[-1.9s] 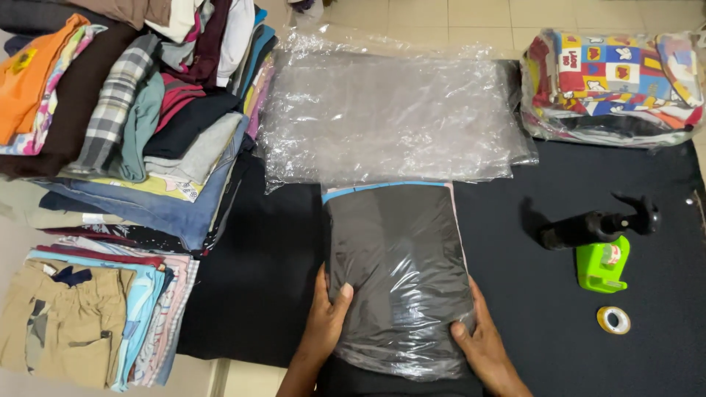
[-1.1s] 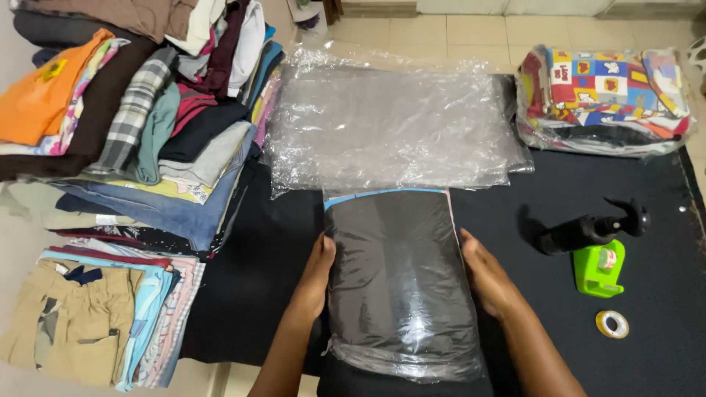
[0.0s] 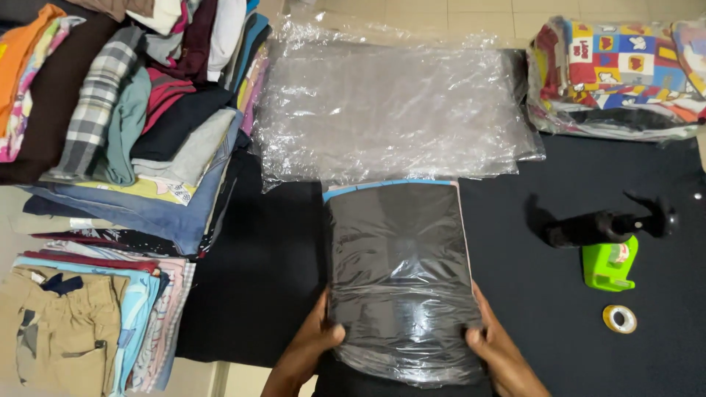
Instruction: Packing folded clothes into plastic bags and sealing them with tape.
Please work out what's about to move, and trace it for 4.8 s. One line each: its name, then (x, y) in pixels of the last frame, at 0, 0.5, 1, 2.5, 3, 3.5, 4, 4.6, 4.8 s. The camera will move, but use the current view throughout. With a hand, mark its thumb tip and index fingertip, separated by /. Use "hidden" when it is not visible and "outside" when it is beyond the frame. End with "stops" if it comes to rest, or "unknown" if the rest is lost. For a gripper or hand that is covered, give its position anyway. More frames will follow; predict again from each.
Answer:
clear plastic bag of folded dark, white and brown clothes: (399, 280) (388, 251) (390, 218) (395, 223) (410, 224) (396, 219) stops
left hand: (342, 327)/(336, 285) (344, 312)/(330, 252) (337, 297)/(322, 229) (417, 242)/(387, 194) (355, 226)/(345, 204) (353, 232)/(323, 209) (377, 286)/(375, 267) (378, 318)/(379, 315) (390, 320)/(375, 293)
right hand: (471, 327)/(469, 285) (441, 306)/(453, 260) (438, 290)/(452, 241) (437, 242)/(431, 233) (462, 271)/(477, 230) (450, 259)/(461, 224) (414, 271)/(417, 253) (431, 300)/(429, 299) (418, 307)/(423, 290)

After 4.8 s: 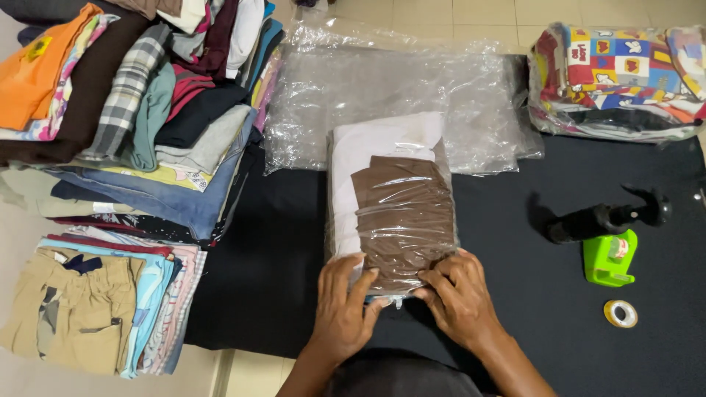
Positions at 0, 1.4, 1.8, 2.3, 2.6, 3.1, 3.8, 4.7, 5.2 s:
left hand: (389, 303)/(375, 276) (356, 291)/(334, 265) (372, 285)/(326, 247) (379, 293)/(358, 256) (394, 292)/(390, 252) (408, 290)/(413, 263) (434, 289)/(443, 278) (428, 287)/(438, 266) (391, 314)/(400, 297)
right hand: (416, 292)/(421, 275) (394, 286)/(394, 269) (401, 309)/(403, 303) (421, 291)/(422, 282) (427, 296)/(434, 294) (471, 265)/(478, 253) (463, 259)/(464, 248) (469, 288)/(478, 277) (471, 286)/(471, 276)

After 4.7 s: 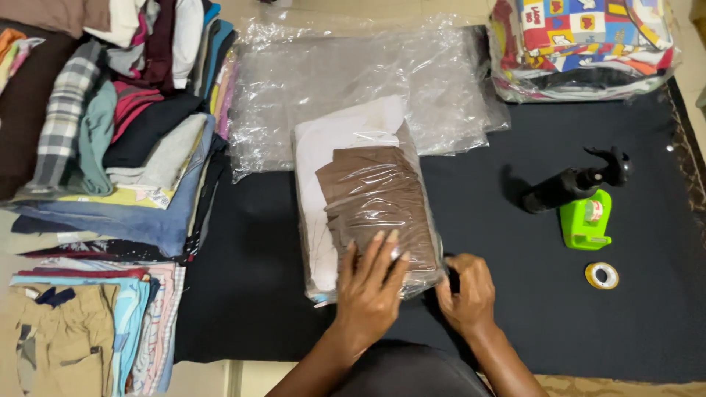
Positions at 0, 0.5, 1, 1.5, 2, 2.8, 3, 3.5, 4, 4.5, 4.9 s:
clear plastic bag of folded dark, white and brown clothes: (366, 198) (357, 205) (360, 203) (361, 205) (362, 201) (360, 205) (363, 207) (362, 204) (357, 200) (363, 214) (367, 214)
left hand: (399, 277)/(406, 255) (367, 309)/(373, 291) (339, 287)/(295, 255) (307, 295)/(297, 268) (315, 308)/(311, 286) (324, 321)/(324, 299) (337, 315)/(325, 297) (337, 331)/(333, 309) (327, 315)/(294, 292) (405, 300)/(420, 259) (410, 274)/(424, 241)
right hand: (443, 272)/(450, 260) (447, 270)/(445, 260) (448, 287)/(448, 282) (436, 274)/(437, 252) (440, 268)/(425, 260) (369, 291)/(358, 303) (368, 292)/(356, 300) (362, 289)/(353, 296) (432, 298)/(446, 303) (450, 300)/(453, 296) (453, 314)/(449, 302)

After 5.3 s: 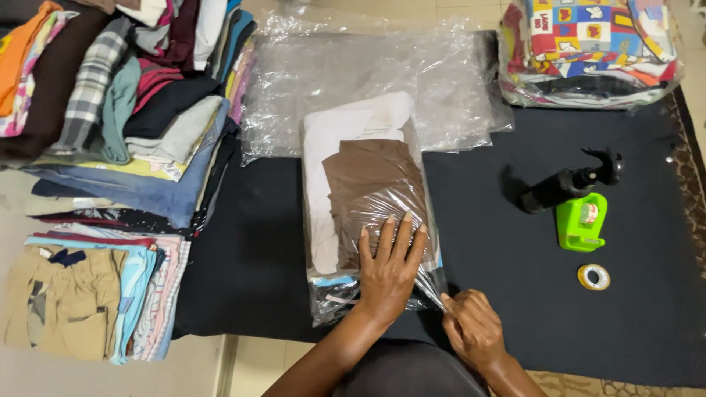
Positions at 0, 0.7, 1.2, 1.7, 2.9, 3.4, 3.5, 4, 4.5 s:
left hand: (410, 255)/(422, 228) (377, 306)/(381, 296) (320, 307)/(322, 297) (315, 325)/(314, 322) (305, 259)/(297, 235) (377, 139)/(362, 108) (376, 138)/(360, 108) (365, 140)/(353, 113) (341, 277)/(308, 238)
right hand: (447, 304)/(444, 296) (439, 294)/(445, 283) (458, 298)/(461, 291) (462, 290)/(464, 287) (386, 268)/(394, 228) (399, 268)/(399, 229) (400, 268)/(399, 229) (402, 267)/(413, 224) (427, 280)/(444, 243)

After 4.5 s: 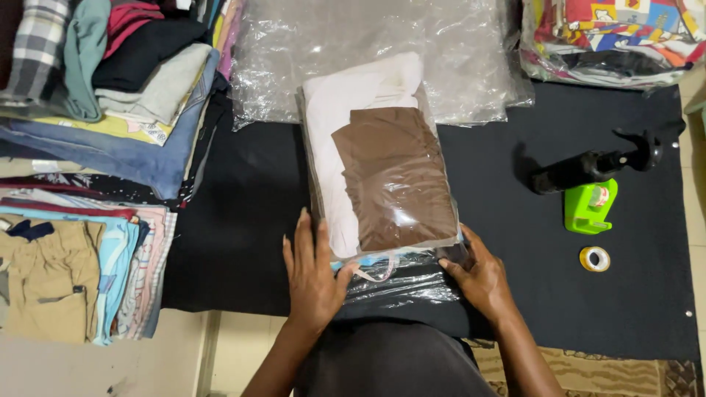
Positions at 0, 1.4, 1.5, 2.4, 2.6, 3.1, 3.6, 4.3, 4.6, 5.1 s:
clear plastic bag of folded dark, white and brown clothes: (379, 172) (396, 180) (410, 183) (433, 173) (409, 173) (408, 167) (404, 165) (408, 158) (407, 170) (421, 166)
left hand: (354, 264)/(320, 222) (341, 181)/(360, 180) (363, 182)/(367, 172) (527, 185)/(486, 122) (474, 152)/(443, 111) (460, 170)/(443, 118) (331, 277)/(317, 227) (323, 254)/(319, 232) (339, 232)/(323, 208) (361, 219)/(348, 183)
right hand: (442, 265)/(460, 226) (435, 192)/(445, 156) (460, 193)/(463, 158) (507, 172)/(471, 164) (492, 184)/(461, 180) (479, 218)/(460, 213) (470, 252)/(499, 198) (509, 232)/(506, 220) (508, 255)/(512, 240) (429, 270)/(431, 258)

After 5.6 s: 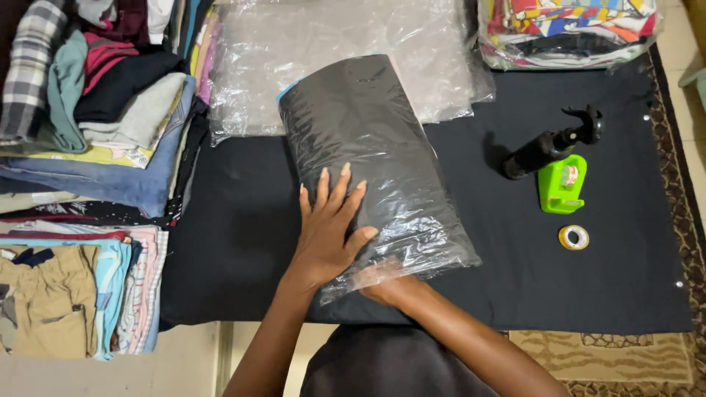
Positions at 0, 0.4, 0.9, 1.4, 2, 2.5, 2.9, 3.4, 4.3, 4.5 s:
green tape dispenser: (563, 185) (563, 185) (563, 185) (563, 185) (563, 185) (563, 185) (563, 185) (550, 210) (540, 216) (538, 216)
left hand: (375, 228)/(362, 184) (402, 252)/(399, 193) (389, 244)/(403, 195) (348, 271)/(298, 244) (324, 284)/(306, 265) (336, 289)/(280, 241) (469, 232)/(462, 206) (510, 243)/(528, 223) (501, 242)/(532, 221) (500, 243)/(529, 223)
right hand: (364, 283)/(360, 277) (394, 291)/(384, 276) (433, 235)/(461, 191) (445, 237)/(452, 239) (439, 242)/(440, 241) (528, 249)/(531, 246) (551, 215)/(620, 189) (524, 238)/(575, 210) (545, 232)/(539, 237) (547, 246)/(542, 251)

